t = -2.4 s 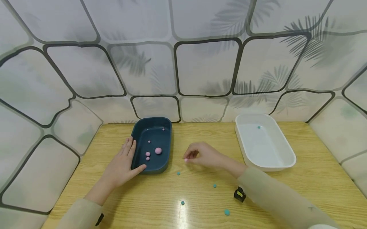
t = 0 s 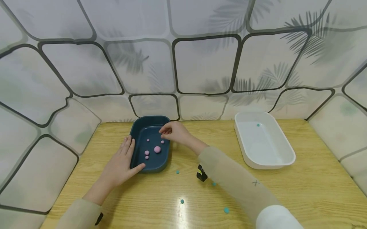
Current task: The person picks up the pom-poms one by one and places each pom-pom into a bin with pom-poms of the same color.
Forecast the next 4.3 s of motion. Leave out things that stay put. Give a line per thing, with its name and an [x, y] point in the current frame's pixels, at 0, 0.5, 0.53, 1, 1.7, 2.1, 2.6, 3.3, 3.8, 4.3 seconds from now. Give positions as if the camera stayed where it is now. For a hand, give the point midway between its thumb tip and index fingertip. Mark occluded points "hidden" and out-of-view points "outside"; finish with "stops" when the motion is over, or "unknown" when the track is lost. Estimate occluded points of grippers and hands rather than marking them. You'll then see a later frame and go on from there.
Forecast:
right hand: [161, 135] [164, 135] [165, 135] [178, 132] [207, 121] [230, 116] [261, 118] [277, 134] [276, 142] [276, 142]

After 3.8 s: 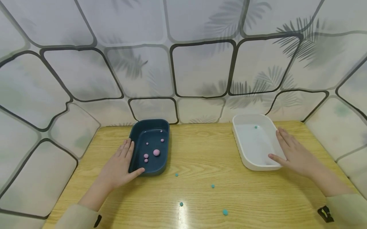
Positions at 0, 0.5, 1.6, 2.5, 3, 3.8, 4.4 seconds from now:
left hand: [139, 155] [148, 161] [173, 167] [181, 173] [179, 175] [180, 177] [181, 177]

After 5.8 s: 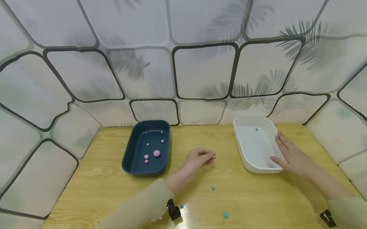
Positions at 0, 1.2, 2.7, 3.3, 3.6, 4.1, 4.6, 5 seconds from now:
small teal pom-pom: [214, 157] hidden [259, 152] stops
left hand: [215, 154] [247, 130] [237, 141] [214, 150] [201, 159] [180, 180] [175, 196] [179, 203]

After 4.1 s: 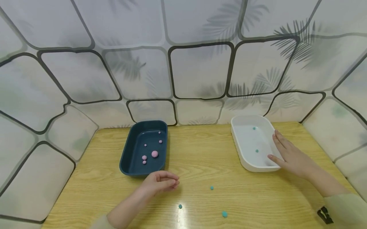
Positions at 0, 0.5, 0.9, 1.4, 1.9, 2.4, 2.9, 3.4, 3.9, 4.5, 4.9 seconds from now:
small teal pom-pom: [180, 206] [180, 206] [180, 206] [180, 206] [182, 205] [185, 205] [184, 201] [190, 188] [203, 172] [219, 157] [230, 147]
left hand: [178, 180] [173, 196] [178, 203] [180, 204] [181, 204] [185, 206] [185, 203] [191, 189] [204, 172] [219, 157] [230, 146]

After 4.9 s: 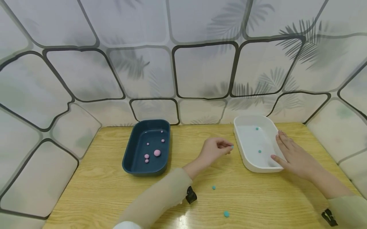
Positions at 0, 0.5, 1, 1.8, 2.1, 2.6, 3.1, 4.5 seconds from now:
small teal pom-pom: [232, 147] [244, 134] [245, 133] [247, 139] stops
left hand: [233, 147] [244, 134] [245, 133] [244, 133] [241, 136] [235, 145] [228, 157] [215, 182]

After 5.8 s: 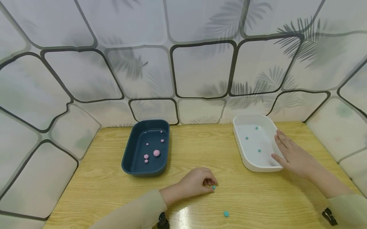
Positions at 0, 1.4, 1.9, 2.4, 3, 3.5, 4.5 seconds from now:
small teal pom-pom: [214, 187] [218, 179] hidden hidden hidden hidden [247, 140]
left hand: [216, 188] [218, 178] [224, 165] [237, 154] [248, 139] [249, 135] [248, 134]

